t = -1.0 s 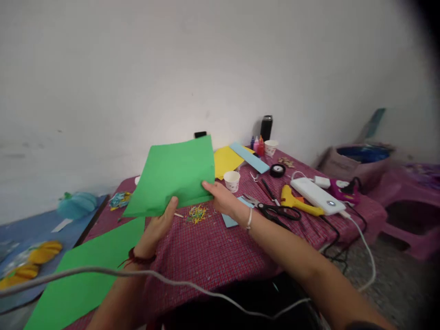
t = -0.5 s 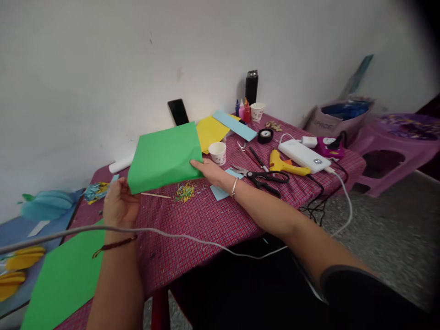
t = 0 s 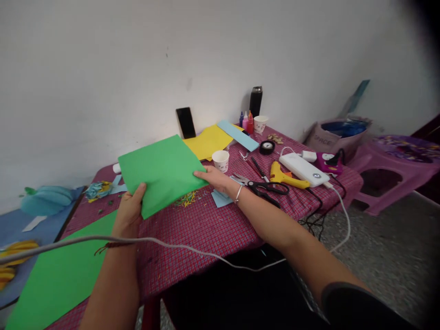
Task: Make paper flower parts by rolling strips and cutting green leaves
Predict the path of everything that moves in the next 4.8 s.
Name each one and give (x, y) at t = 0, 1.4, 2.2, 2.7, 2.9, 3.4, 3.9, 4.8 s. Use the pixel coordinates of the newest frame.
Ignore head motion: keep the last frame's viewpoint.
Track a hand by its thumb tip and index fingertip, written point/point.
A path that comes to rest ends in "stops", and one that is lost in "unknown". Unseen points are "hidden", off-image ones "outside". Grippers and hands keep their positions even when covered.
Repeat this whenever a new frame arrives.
large green paper sheet: (162, 173) (125, 170) (128, 164) (139, 168) (140, 171) (160, 241) (175, 222) (177, 228)
left hand: (146, 186)/(147, 182) (104, 205)/(138, 188) (128, 186)/(98, 178) (119, 188)/(110, 182) (110, 190)/(110, 182) (115, 202)/(131, 206) (147, 196)/(149, 196) (151, 195)/(150, 190)
right hand: (192, 175)/(190, 176) (193, 173)/(191, 171) (193, 176)/(192, 175) (188, 183)/(192, 176) (189, 184)/(192, 179) (191, 190)/(189, 187) (188, 184)/(189, 180) (189, 183)/(191, 180)

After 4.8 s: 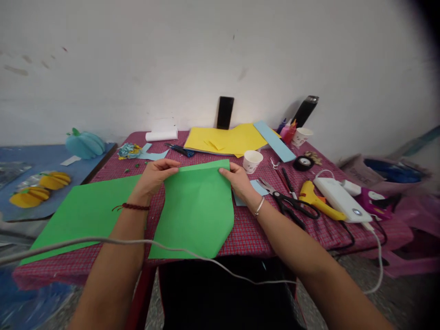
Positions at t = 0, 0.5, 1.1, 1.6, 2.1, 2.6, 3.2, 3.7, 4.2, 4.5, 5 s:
large green paper sheet: (195, 209) (194, 209) (188, 202) (193, 205) (190, 201) (189, 203) (192, 210) (193, 215) stops
black-handled scissors: (287, 202) (287, 202) (287, 202) (287, 202) (287, 202) (283, 201) (293, 204) (274, 203) (268, 201) stops
left hand: (180, 170)/(179, 165) (171, 160)/(174, 157) (177, 169)/(174, 169) (174, 164)/(172, 165) (168, 158)/(170, 163) (169, 159)/(170, 164) (172, 159)/(175, 161) (184, 164)/(185, 166) (185, 165)/(185, 171) stops
right hand: (219, 170)/(220, 168) (221, 167)/(225, 168) (220, 168)/(222, 169) (224, 162)/(227, 166) (261, 181)/(257, 168) (289, 214)/(286, 195) (301, 225)/(278, 196) (281, 218)/(260, 198) (277, 215)/(257, 197) stops

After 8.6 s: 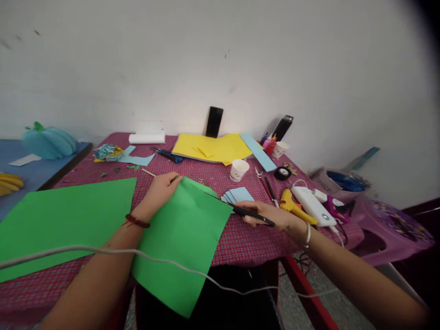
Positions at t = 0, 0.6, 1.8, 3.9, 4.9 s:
large green paper sheet: (182, 241) (179, 251) (170, 260) (176, 261) (24, 257)
black-handled scissors: (239, 210) (231, 206) (224, 204) (220, 204) (253, 230)
left hand: (182, 178)/(179, 185) (183, 179)/(182, 185) (186, 181)/(184, 186) (192, 184)/(191, 184) (92, 167)/(78, 178)
right hand: (243, 220)/(230, 210) (234, 215)/(222, 205) (230, 216)/(222, 209) (218, 213)/(211, 202) (259, 244)/(241, 226)

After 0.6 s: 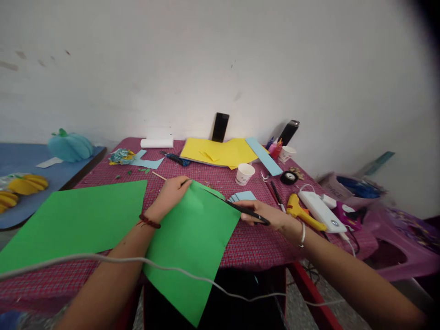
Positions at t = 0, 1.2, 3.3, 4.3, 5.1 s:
large green paper sheet: (192, 246) (188, 250) (192, 250) (56, 247) (97, 240)
black-handled scissors: (238, 208) (231, 206) (227, 206) (260, 232) (279, 206)
narrow green paper strip: hidden hidden (214, 189) (214, 189) (244, 216)
left hand: (192, 182)/(190, 188) (194, 184)/(192, 189) (200, 187)/(199, 186) (110, 169)/(98, 179) (228, 206)/(226, 210)
right hand: (240, 218)/(229, 208) (237, 218)/(228, 212) (225, 215)/(218, 204) (266, 247)/(248, 229) (278, 218)/(276, 205)

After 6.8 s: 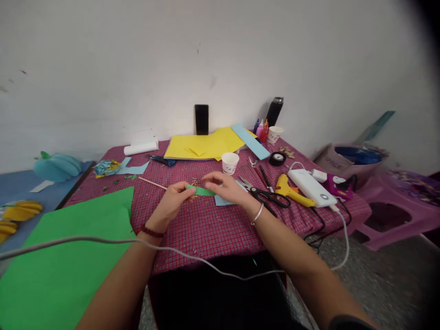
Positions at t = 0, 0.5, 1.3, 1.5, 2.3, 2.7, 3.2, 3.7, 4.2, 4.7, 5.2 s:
left hand: (197, 190)/(193, 195) (187, 180)/(189, 189) (201, 193)/(197, 194) (201, 194)/(197, 195) (199, 191)/(193, 191) (198, 188)/(194, 192) (200, 190)/(196, 194) (201, 190)/(201, 189) (201, 192)/(202, 190) (203, 195)/(204, 188) (203, 197)/(206, 189)
right hand: (207, 184)/(204, 182) (202, 191)/(207, 194) (198, 192)/(208, 198) (198, 192)/(205, 197) (208, 194)/(204, 194) (211, 193)/(205, 192) (205, 190)/(207, 194) (203, 193)/(206, 195) (207, 196)/(207, 198) stops

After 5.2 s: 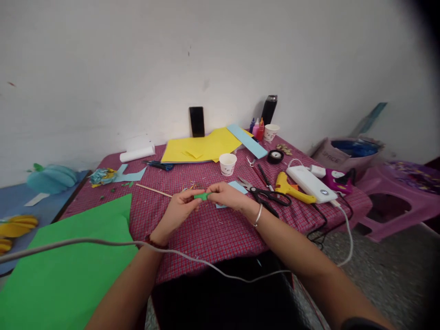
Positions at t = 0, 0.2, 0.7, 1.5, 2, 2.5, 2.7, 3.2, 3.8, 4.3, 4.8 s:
narrow green paper strip: (202, 196) (201, 197) (209, 195) (218, 201) (207, 202) (207, 202) (205, 201) (203, 200) (206, 196) (202, 195) (200, 184)
left hand: (203, 201)/(205, 192) (202, 200)/(205, 192) (201, 199)/(204, 192) (204, 204)/(207, 192) (204, 204)/(210, 198) (204, 204)/(211, 198) (204, 204)/(210, 198) (201, 198)/(196, 205) (200, 198)/(196, 203) (193, 189)/(197, 199) (200, 196)/(197, 202)
right hand: (207, 198)/(209, 202) (208, 199)/(208, 202) (214, 173)/(208, 198) (218, 176)/(212, 199) (210, 207)/(212, 211) (211, 207)/(215, 210) (207, 206)/(214, 210) (204, 201)/(211, 206) (206, 189)/(209, 202) (204, 196)/(204, 198) (216, 183)/(210, 173)

